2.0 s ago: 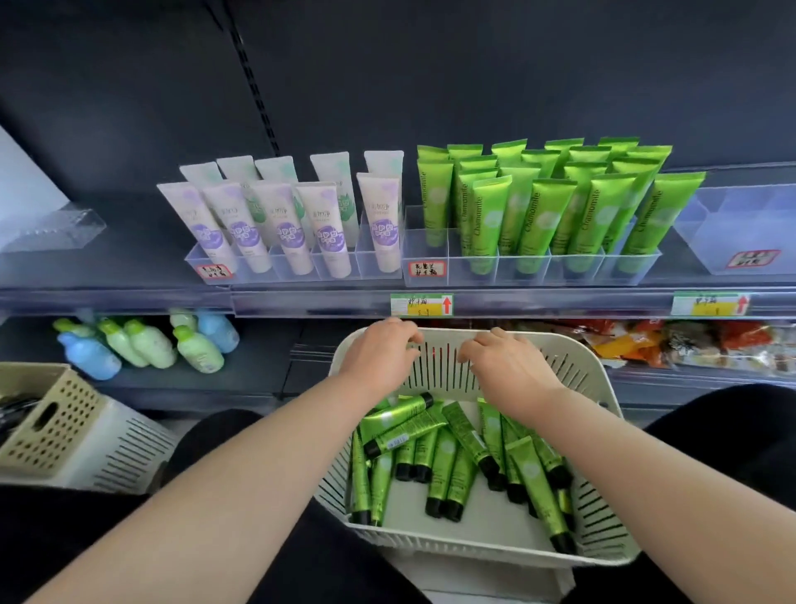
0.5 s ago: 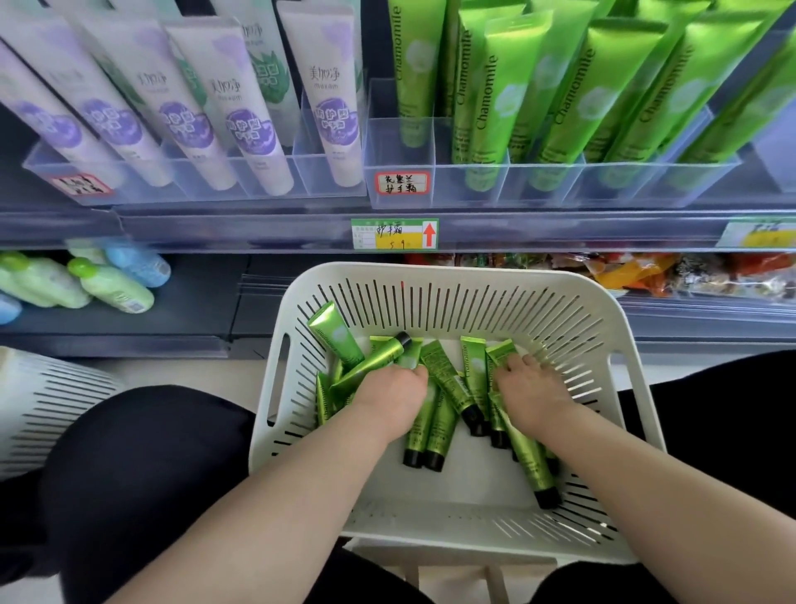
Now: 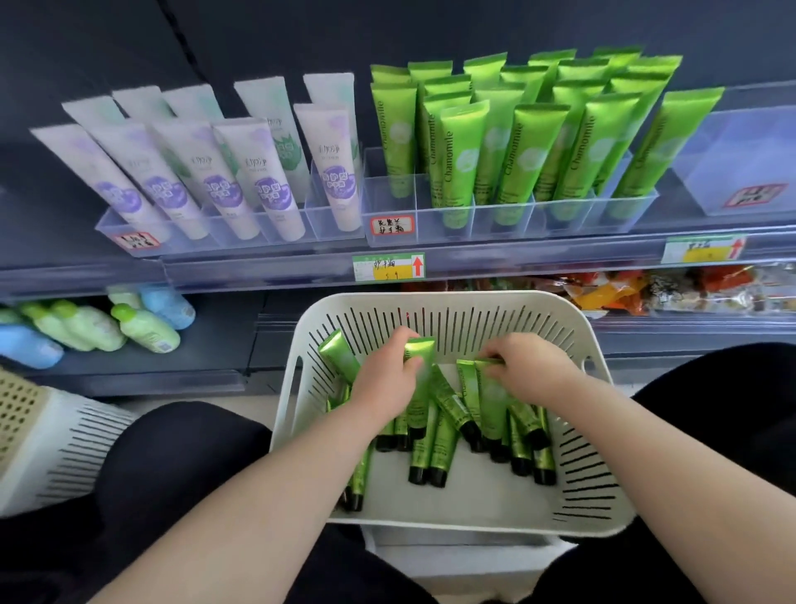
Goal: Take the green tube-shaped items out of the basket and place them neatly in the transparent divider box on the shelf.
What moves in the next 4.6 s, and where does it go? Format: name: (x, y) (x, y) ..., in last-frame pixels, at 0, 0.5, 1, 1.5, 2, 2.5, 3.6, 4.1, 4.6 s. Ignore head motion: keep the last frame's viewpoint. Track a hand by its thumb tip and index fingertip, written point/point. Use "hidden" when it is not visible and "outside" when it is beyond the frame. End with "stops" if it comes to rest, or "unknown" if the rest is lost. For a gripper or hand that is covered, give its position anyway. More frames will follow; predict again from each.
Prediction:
clear divider box: (504, 209) (504, 209) (504, 209) (504, 209) (504, 209) (504, 209) (518, 206) (514, 184) (509, 152)
green tube with black cap: (419, 386) (368, 226) (346, 145) (393, 114) (398, 135) hidden (387, 66) stops
green tube with black cap: (493, 401) (462, 212) (399, 147) (398, 173) (412, 83) stops
left hand: (422, 353)/(424, 337) (360, 186)/(364, 162) (304, 58)/(311, 29) (376, 39)/(382, 30) (371, 74)/(393, 78) (398, 80)/(427, 51) (485, 261)/(457, 191) (498, 240)/(462, 170) (494, 203)/(461, 142)
right hand: (487, 366)/(476, 353) (475, 163)/(455, 144) (408, 91)/(378, 71) (430, 110)/(415, 100) (469, 143)/(444, 125) (501, 201)/(478, 174) (546, 249)/(566, 187) (539, 216)/(562, 164) (533, 180)/(552, 141)

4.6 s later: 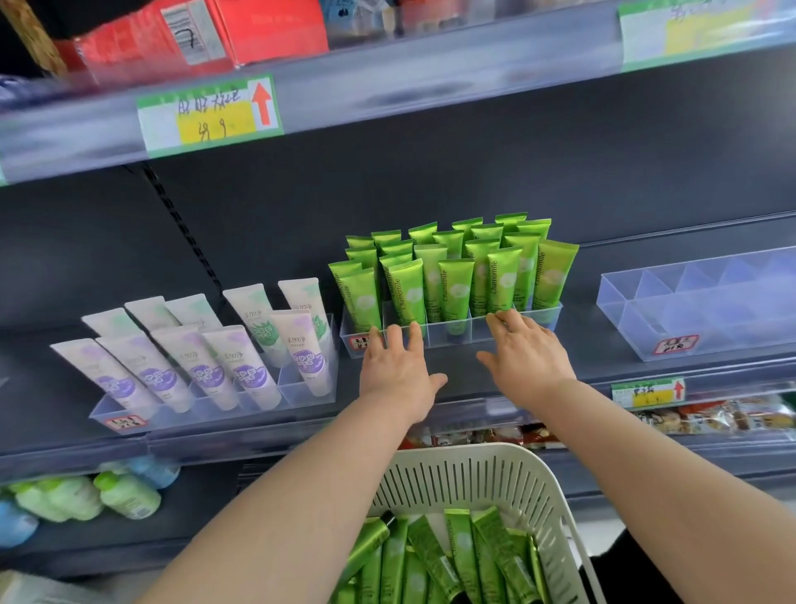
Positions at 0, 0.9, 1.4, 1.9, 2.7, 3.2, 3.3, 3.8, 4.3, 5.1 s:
clear divider box: (450, 326) (447, 294) (437, 301) stops
clear divider box: (706, 305) (706, 305) (750, 300) (645, 327) (522, 342) (455, 345) (455, 348) stops
left hand: (446, 367)/(413, 315) (440, 335)/(411, 290) (487, 343)/(474, 308) (462, 344)/(463, 304) (458, 393)/(464, 360) (384, 404)/(389, 368) (386, 402)/(391, 359) (369, 526)/(386, 494) (338, 577)/(355, 538) (325, 578)/(341, 556)
right hand: (476, 346)/(489, 309) (469, 320)/(482, 284) (583, 339)/(603, 303) (525, 358)/(512, 312) (522, 396)/(502, 343) (428, 394)/(427, 355) (431, 400)/(425, 361) (446, 497)/(433, 469) (437, 566)/(427, 544) (419, 565)/(425, 557)

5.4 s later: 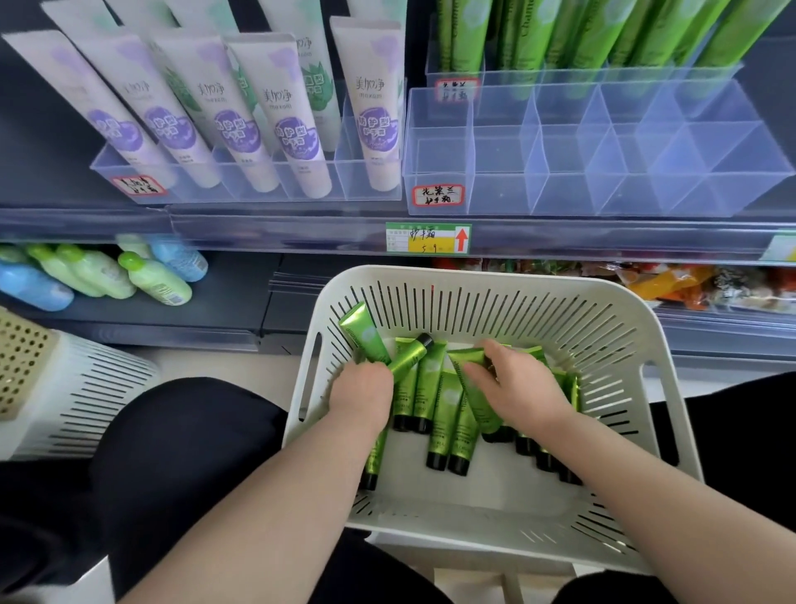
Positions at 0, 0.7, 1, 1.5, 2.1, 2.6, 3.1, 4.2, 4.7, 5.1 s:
green tube with black cap: (403, 361) (450, 323) (514, 222) (659, 24) (706, 39) (704, 69) (719, 58) stops
green tube with black cap: (480, 394) (523, 344) (634, 242) outside (744, 86) (753, 79) (767, 66) stops
green tube with black cap: (444, 421) (444, 421) (444, 421) (444, 421) (444, 421) (444, 421) (444, 421) (444, 421) (440, 431) (486, 403)
left hand: (359, 386)/(372, 380) (465, 303)/(461, 285) (563, 159)/(555, 140) outside outside outside outside (402, 372)/(406, 357) (394, 373)/(403, 363) (407, 384)/(424, 371)
right hand: (465, 361)/(477, 361) (538, 317)/(529, 297) (712, 184)/(687, 160) outside outside outside outside (483, 382)/(472, 359) (445, 412)/(456, 371) (490, 377)/(488, 353)

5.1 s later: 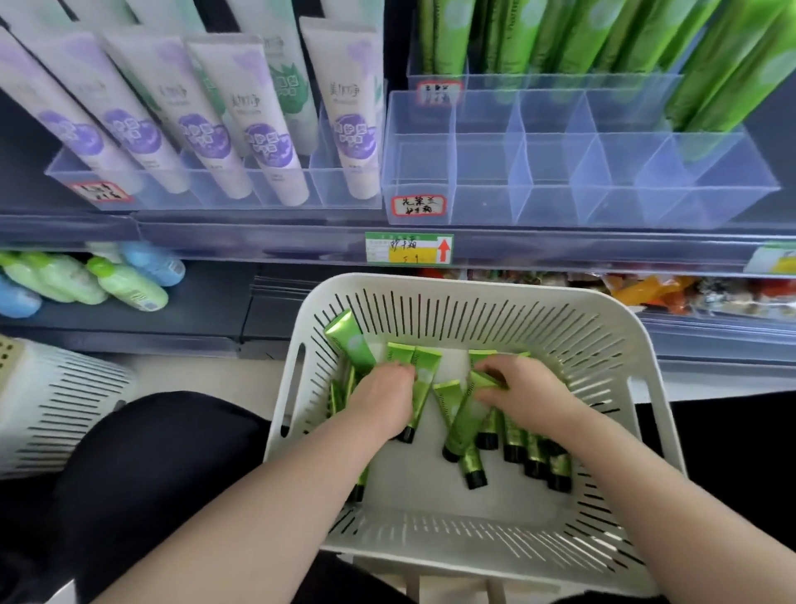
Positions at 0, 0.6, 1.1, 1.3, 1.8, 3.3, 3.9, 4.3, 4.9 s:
green tube with black cap: (420, 389) (428, 405) (440, 395) (424, 405) (514, 304) (629, 59) stops
green tube with black cap: (470, 416) (502, 382) (500, 380) (510, 381) (624, 269) (659, 81) stops
left hand: (392, 393)/(409, 380) (415, 413)/(426, 403) (442, 400)/(431, 395) (442, 392)/(434, 371) (537, 268)/(537, 254) outside outside (481, 224)/(504, 199) (372, 399)/(393, 385)
right hand: (475, 389)/(473, 363) (497, 370)/(486, 363) (498, 368)/(488, 362) (509, 361)/(498, 355) (668, 222)/(651, 198) (782, 68)/(763, 17) (668, 174)/(641, 130) (555, 302)/(528, 276) (493, 405)/(468, 378)

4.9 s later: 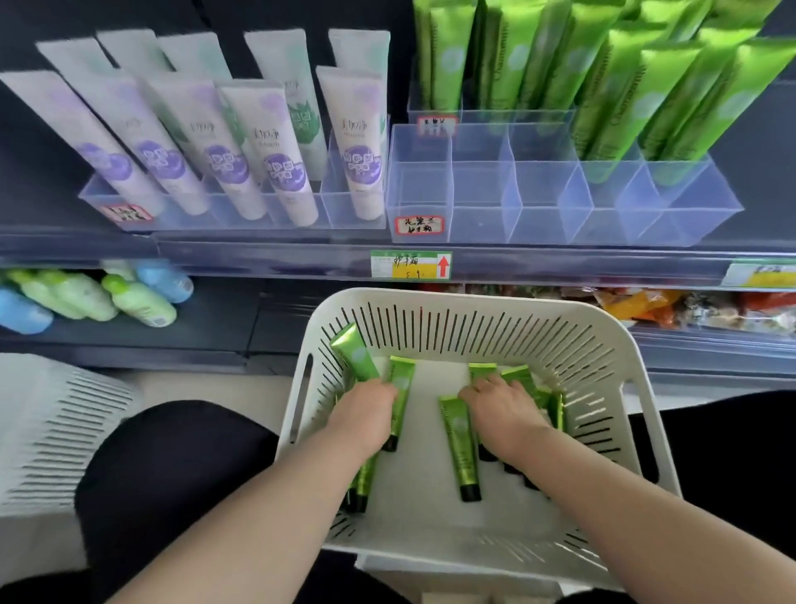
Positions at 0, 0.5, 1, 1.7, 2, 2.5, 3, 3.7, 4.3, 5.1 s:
green tube with black cap: (397, 401) (398, 390) (430, 419) (430, 397) (442, 351) (483, 141) (485, 75) (541, 92) (525, 127) (525, 127)
green tube with black cap: (460, 447) (465, 461) (497, 417) (491, 399) (526, 356) (611, 103) (549, 127) (552, 142) stops
left hand: (374, 411)/(394, 398) (384, 416)/(400, 403) (428, 415)/(420, 402) (447, 388)/(441, 368) (461, 327)/(453, 314) (499, 64)/(485, 26) outside (561, 22)/(577, 2) (536, 23)/outside (398, 350)/(422, 334)
right hand: (490, 415)/(466, 390) (466, 441)/(460, 401) (503, 394)/(492, 371) (497, 380)/(486, 365) (534, 332)/(522, 314) (692, 21)/outside (584, 56)/(569, 32) (634, 137)/(616, 104) (595, 181)/(582, 156) (506, 354)/(477, 336)

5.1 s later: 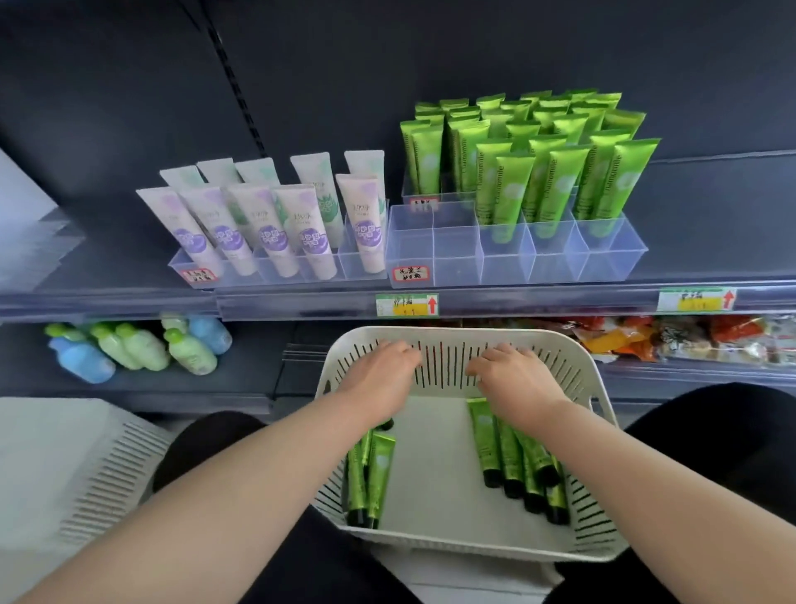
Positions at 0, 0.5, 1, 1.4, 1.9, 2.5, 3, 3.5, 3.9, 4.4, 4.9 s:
green tube with black cap: (379, 478) (379, 478) (379, 478) (379, 478) hidden hidden hidden (386, 485) (424, 472) (443, 489) (451, 416)
green tube with black cap: (484, 441) (483, 436) (464, 476) (465, 484) (474, 491) (460, 508) (458, 455) (456, 455) (466, 457) (487, 451) (490, 427)
left hand: (399, 373)/(419, 361) (390, 451)/(411, 443) (394, 442)/(410, 436) (366, 428)/(379, 414) (387, 455)/(398, 442) (388, 438)/(406, 421) (377, 440)/(391, 419) (378, 450)/(381, 430) (395, 453)/(404, 434) (428, 513)/(448, 476) (439, 440)/(439, 428)
right hand: (487, 375)/(464, 362) (506, 460)/(486, 440) (477, 475)/(454, 467) (463, 474)/(456, 420) (460, 457)/(448, 445) (457, 519)/(438, 463) (465, 470)/(447, 453) (450, 431)/(442, 414) (462, 434)/(448, 419) (487, 429)/(477, 413) (492, 410)/(481, 394)

